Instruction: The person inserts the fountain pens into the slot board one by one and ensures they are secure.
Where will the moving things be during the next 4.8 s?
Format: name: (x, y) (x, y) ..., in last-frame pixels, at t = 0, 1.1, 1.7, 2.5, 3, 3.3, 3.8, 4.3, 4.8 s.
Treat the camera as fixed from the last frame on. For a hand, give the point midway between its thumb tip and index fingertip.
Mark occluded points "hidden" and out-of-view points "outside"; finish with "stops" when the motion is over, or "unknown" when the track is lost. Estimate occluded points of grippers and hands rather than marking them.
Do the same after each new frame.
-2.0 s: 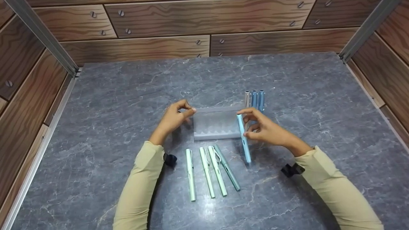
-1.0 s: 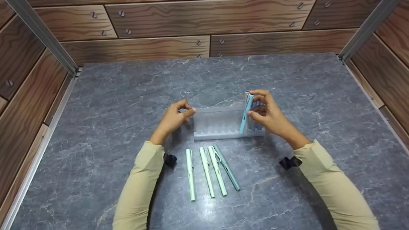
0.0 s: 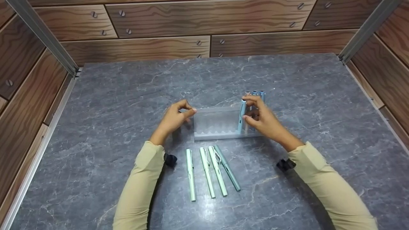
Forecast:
right hand: (248, 111) (246, 105) (249, 104) (236, 131) (228, 147) (224, 153) stops

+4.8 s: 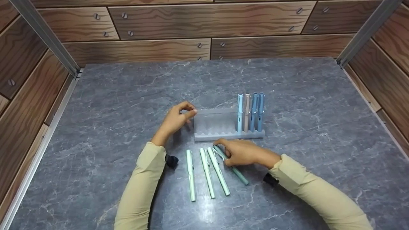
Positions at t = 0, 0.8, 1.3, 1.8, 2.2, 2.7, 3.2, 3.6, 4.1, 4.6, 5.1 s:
dark green fountain pen: (231, 166) (238, 158) (239, 150) (241, 139) (240, 127) (239, 116) (238, 114) (237, 115) (235, 114) stops
right hand: (225, 155) (232, 147) (236, 139) (241, 128) (243, 116) (244, 109) (244, 108) (243, 108) (241, 109) stops

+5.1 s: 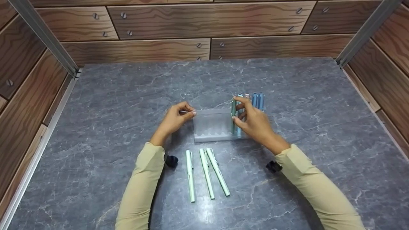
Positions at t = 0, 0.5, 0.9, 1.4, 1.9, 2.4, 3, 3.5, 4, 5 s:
right hand: (239, 112) (238, 112) (238, 111) (237, 109) (239, 109) (235, 119) (231, 128) (225, 143) (221, 154) (219, 157)

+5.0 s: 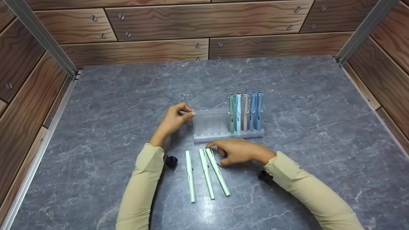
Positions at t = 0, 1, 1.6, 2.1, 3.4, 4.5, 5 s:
mint green fountain pen: (218, 172) (221, 166) (224, 161) (226, 154) (226, 127) (229, 115) (227, 116)
right hand: (219, 157) (222, 153) (224, 147) (228, 142) (235, 118) (238, 111) (236, 112)

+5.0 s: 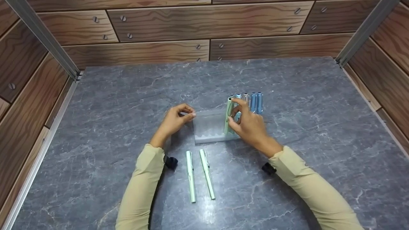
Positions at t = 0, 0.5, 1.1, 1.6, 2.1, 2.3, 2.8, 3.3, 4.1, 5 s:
mint green fountain pen: (208, 174) (208, 174) (208, 174) (208, 174) (208, 174) (208, 174) (208, 174) (208, 174) (207, 174) (213, 164)
right hand: (236, 112) (234, 111) (233, 110) (229, 115) (224, 129) (222, 132) (217, 150) (212, 158) (211, 159) (215, 151)

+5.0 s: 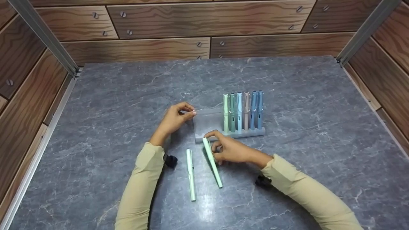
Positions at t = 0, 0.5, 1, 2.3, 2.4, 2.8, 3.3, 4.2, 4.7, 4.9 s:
mint green fountain pen: (213, 162) (218, 151) (221, 139) (222, 114) (222, 115) stops
right hand: (215, 149) (222, 138) (227, 128) (230, 109) (230, 109) (228, 110) (226, 110) (224, 110) (214, 125) (211, 132)

